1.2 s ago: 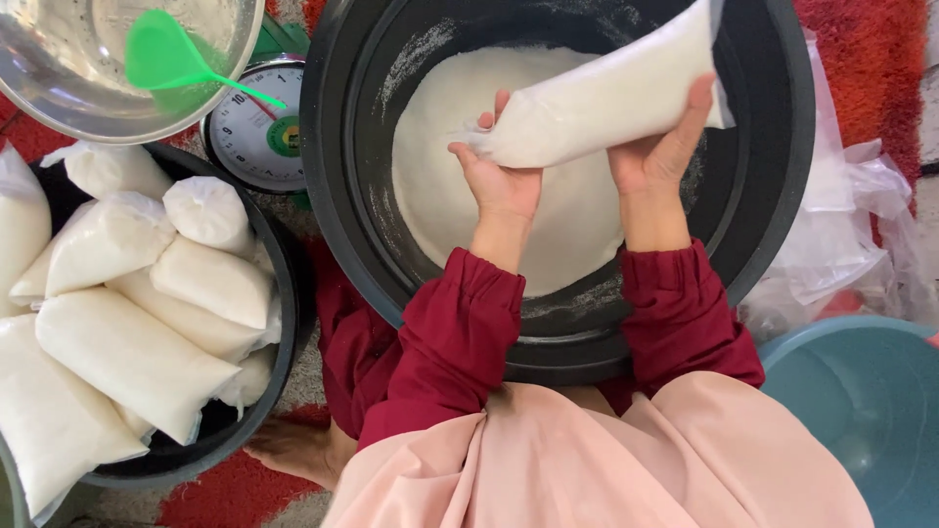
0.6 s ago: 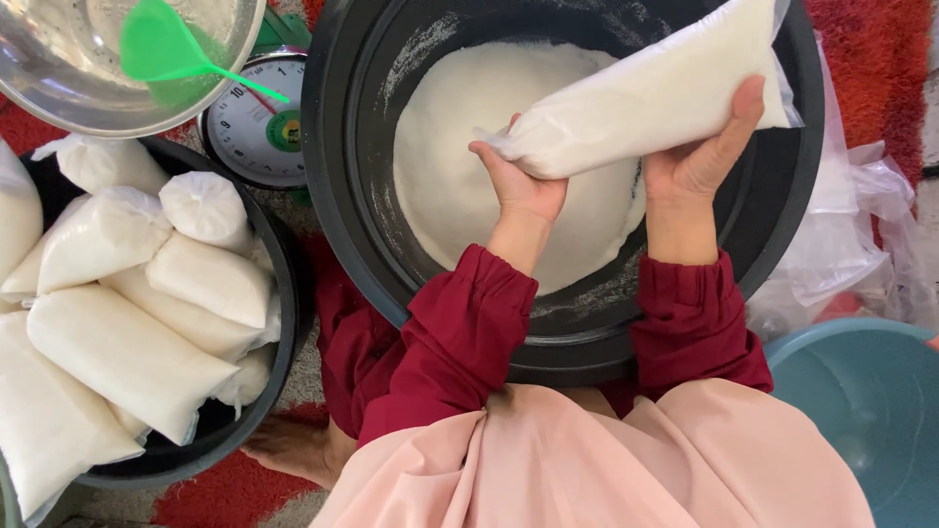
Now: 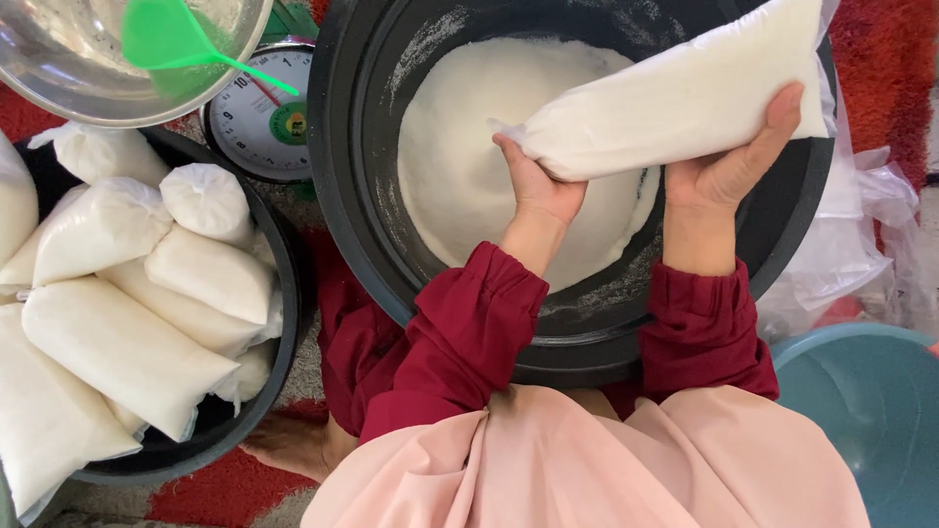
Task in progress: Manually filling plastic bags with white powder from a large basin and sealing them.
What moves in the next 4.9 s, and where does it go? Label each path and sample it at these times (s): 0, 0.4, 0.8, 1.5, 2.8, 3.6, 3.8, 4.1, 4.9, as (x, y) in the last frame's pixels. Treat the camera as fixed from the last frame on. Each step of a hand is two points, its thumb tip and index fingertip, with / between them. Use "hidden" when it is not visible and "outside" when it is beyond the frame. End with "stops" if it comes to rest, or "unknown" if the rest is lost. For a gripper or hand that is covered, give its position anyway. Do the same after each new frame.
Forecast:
clear plastic powder bag: (675, 100) (684, 99) (684, 101) (685, 101) (689, 107) (691, 113) (691, 111) (693, 110) (688, 82)
left hand: (491, 142)/(541, 119) (505, 145)/(552, 122) (506, 143)/(553, 122) (507, 145)/(554, 124) (516, 145)/(566, 127) (518, 148)/(568, 124) (519, 149)/(567, 126) (520, 150)/(569, 126) (532, 172)/(599, 170)
right hand: (789, 112)/(763, 58) (800, 112)/(777, 56) (803, 112)/(777, 53) (805, 112)/(782, 53) (814, 110)/(798, 56) (796, 97)/(793, 65) (807, 93)/(788, 65) (800, 84)/(802, 70) (768, 36)/(770, 29)

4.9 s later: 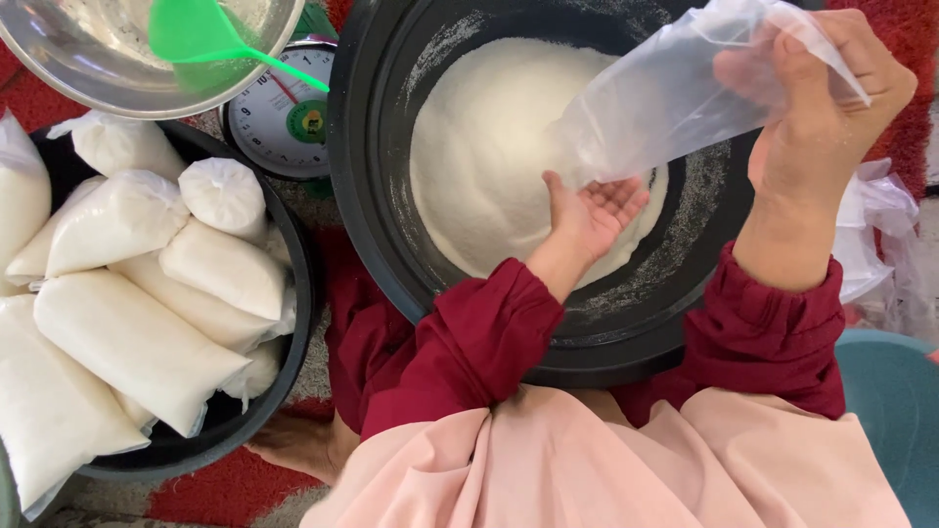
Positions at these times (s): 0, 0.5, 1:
clear plastic powder bag: (701, 85) (699, 89) (726, 139)
left hand: (540, 175)/(607, 173) (541, 124)/(545, 115) (553, 150)/(551, 170)

